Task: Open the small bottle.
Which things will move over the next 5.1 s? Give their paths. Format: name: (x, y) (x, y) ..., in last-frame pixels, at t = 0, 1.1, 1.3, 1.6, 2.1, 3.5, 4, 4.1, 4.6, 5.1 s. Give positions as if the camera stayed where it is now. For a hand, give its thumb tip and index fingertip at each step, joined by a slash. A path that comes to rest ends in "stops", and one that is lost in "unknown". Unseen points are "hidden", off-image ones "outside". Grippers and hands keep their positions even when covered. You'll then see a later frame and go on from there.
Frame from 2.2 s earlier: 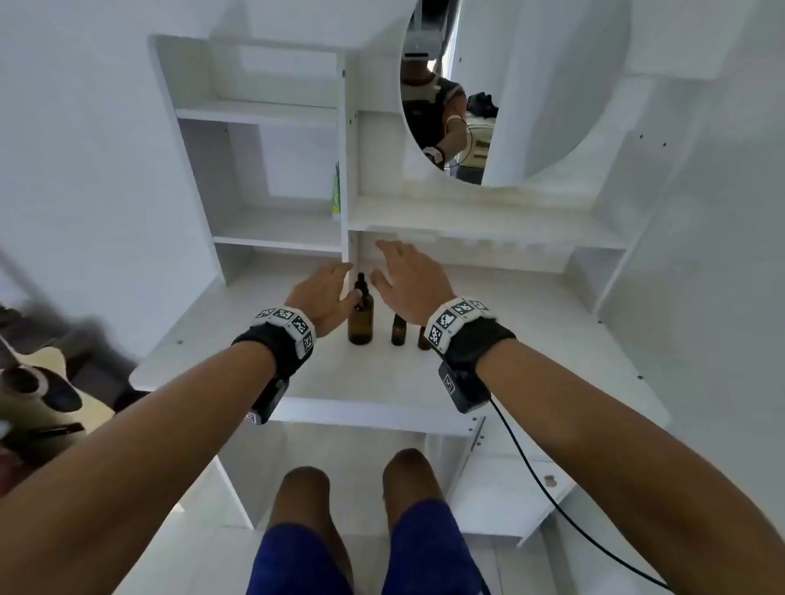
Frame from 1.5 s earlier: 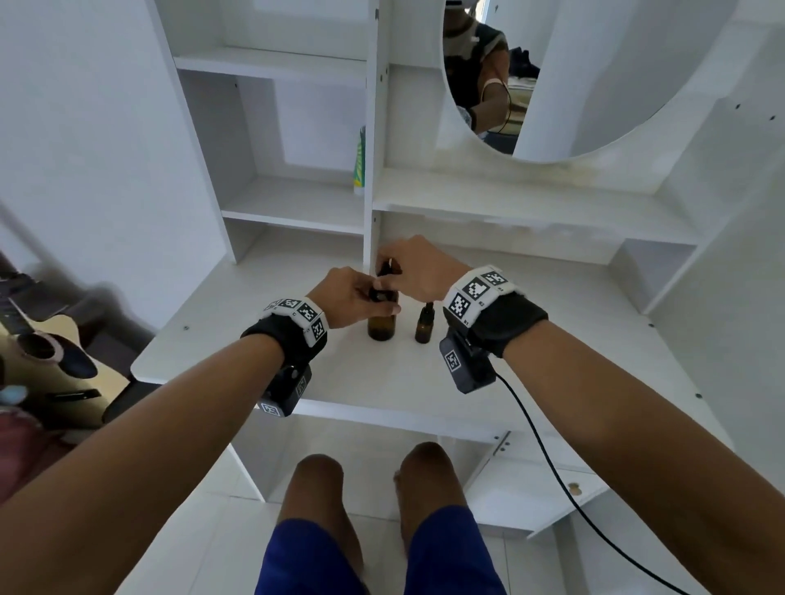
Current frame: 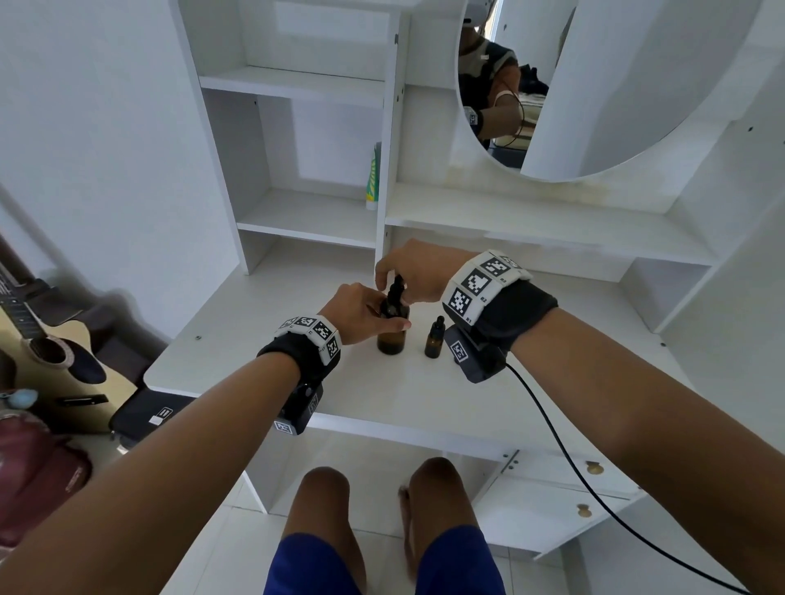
small amber glass bottle: (433, 346) (433, 346) (433, 346) (433, 346) (408, 374) (404, 381) stops
small black dropper cap: (438, 328) (438, 328) (438, 328) (438, 323) (411, 352) (408, 354) (409, 356) stops
left hand: (407, 322)/(390, 319) (408, 322)/(394, 312) (407, 321)/(394, 311) (407, 322)/(395, 310) (404, 321)/(394, 309) (410, 386)/(407, 372) stops
right hand: (402, 297)/(386, 287) (438, 300)/(418, 271) (440, 326)/(430, 298) (439, 330)/(435, 318) (413, 356)/(410, 349) (399, 365)/(409, 366) (403, 365)/(413, 358) (410, 365)/(407, 362) (419, 366)/(401, 366) (420, 367)/(400, 366)

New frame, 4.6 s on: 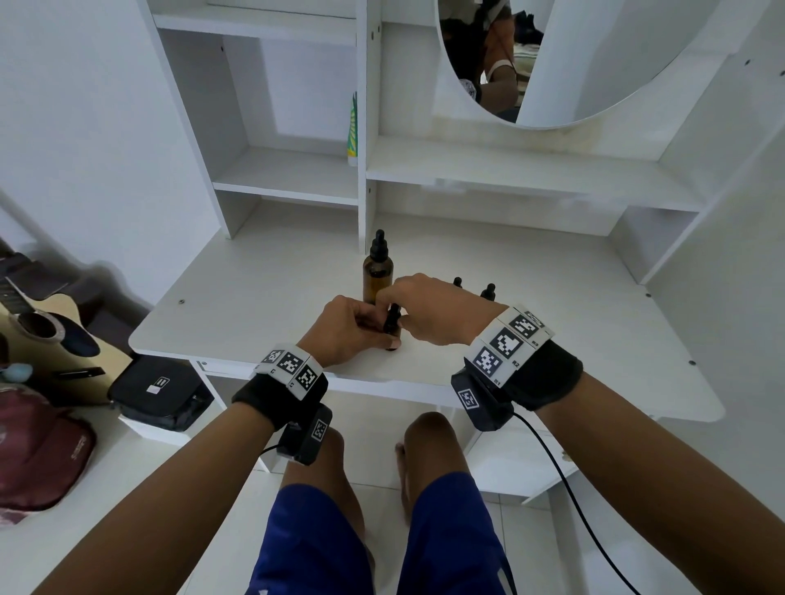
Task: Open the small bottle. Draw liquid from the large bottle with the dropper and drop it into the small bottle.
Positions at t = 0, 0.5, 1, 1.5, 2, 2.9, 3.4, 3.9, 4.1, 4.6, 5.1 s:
small black dropper cap: (392, 317) (393, 316) (393, 313) (407, 289) (431, 329) hidden hidden hidden hidden hidden hidden
right hand: (402, 320)/(385, 320) (403, 320)/(384, 321) (392, 327)/(383, 314) (402, 295)/(400, 290) (430, 332)/(430, 326) (365, 239)/(382, 258) (379, 223)/(387, 250) (378, 227)/(383, 252) (370, 231)/(380, 258) (376, 221)/(383, 251) (375, 225)/(384, 257)

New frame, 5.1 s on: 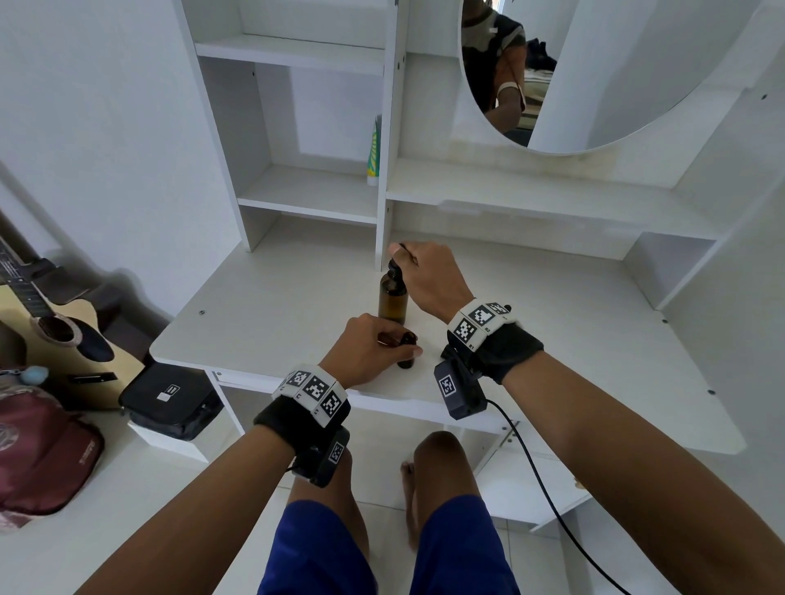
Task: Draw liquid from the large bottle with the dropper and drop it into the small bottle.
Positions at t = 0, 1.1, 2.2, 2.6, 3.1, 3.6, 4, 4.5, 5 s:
large black-capped glass dropper: (396, 265) (396, 263) (396, 266) (412, 225) (431, 276) (426, 290) (423, 293) (424, 285) (419, 208)
right hand: (395, 244)/(402, 275) (394, 243)/(399, 271) (394, 246)/(403, 275) (414, 199)/(410, 226) (435, 250)/(425, 266) (427, 263)/(418, 285) (422, 265)/(416, 286) (421, 257)/(418, 278) (423, 179)/(413, 201)

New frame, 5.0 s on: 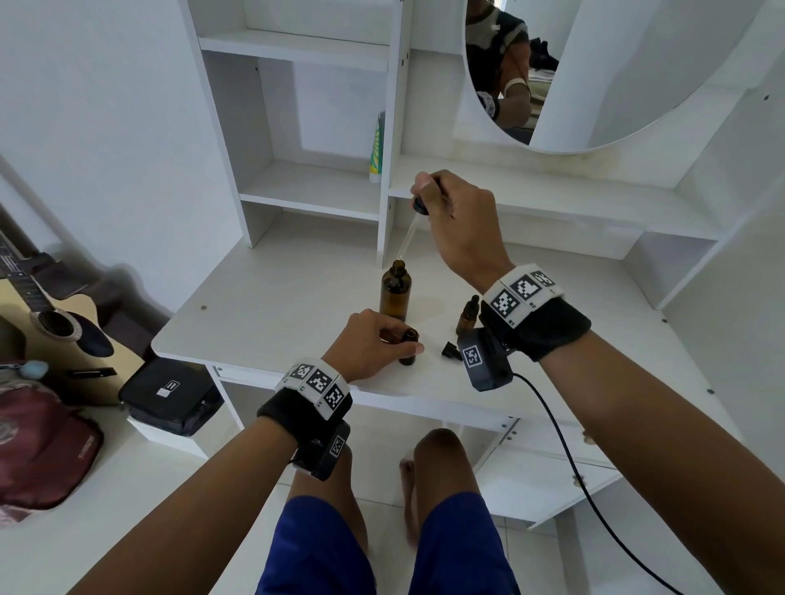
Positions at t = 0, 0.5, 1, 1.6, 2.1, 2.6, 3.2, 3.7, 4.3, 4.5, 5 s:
large black-capped glass dropper: (422, 205) (416, 209) (402, 252) (400, 254) stops
right hand: (427, 175)/(416, 198) (422, 182)/(413, 209) (403, 230)/(394, 251) (399, 234)/(396, 257) (396, 236)/(395, 253) (393, 236)/(392, 252) (393, 238)/(396, 261) stops

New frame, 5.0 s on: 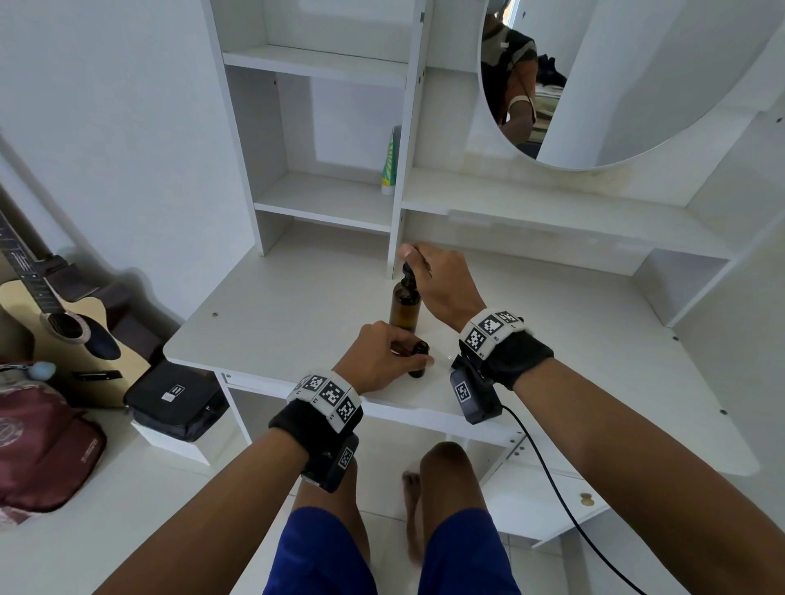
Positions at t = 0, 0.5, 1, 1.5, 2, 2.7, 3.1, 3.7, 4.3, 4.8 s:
large black-capped glass dropper: (410, 269) (407, 271) (409, 272) (407, 273) (444, 232) (437, 286) (434, 299) (428, 300) (427, 300) (444, 234)
right hand: (409, 246)/(411, 271) (405, 250)/(408, 274) (408, 251)/(410, 274) (402, 251)/(407, 273) (451, 197)/(437, 222) (440, 259)/(426, 273) (435, 268)/(424, 294) (424, 269)/(419, 295) (425, 270)/(419, 293) (453, 201)/(437, 225)

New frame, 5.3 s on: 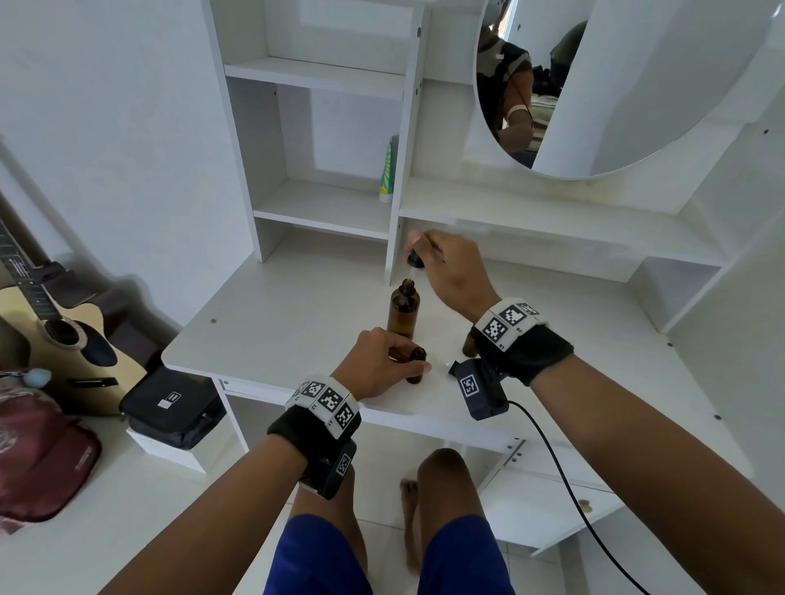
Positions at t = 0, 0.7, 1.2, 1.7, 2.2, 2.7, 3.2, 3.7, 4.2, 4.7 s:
large black-capped glass dropper: (416, 259) (408, 282) (408, 283) (409, 279) (410, 276) (410, 277) (408, 277) (409, 275) (408, 279) (410, 270)
right hand: (417, 231)/(412, 255) (406, 266)/(417, 293) (407, 263)/(410, 284) (409, 260)/(406, 276) (408, 258)/(405, 271) (407, 261)/(405, 275) (407, 259)/(407, 278) (410, 256)/(410, 277) (405, 257)/(407, 277) (408, 249)/(407, 267)

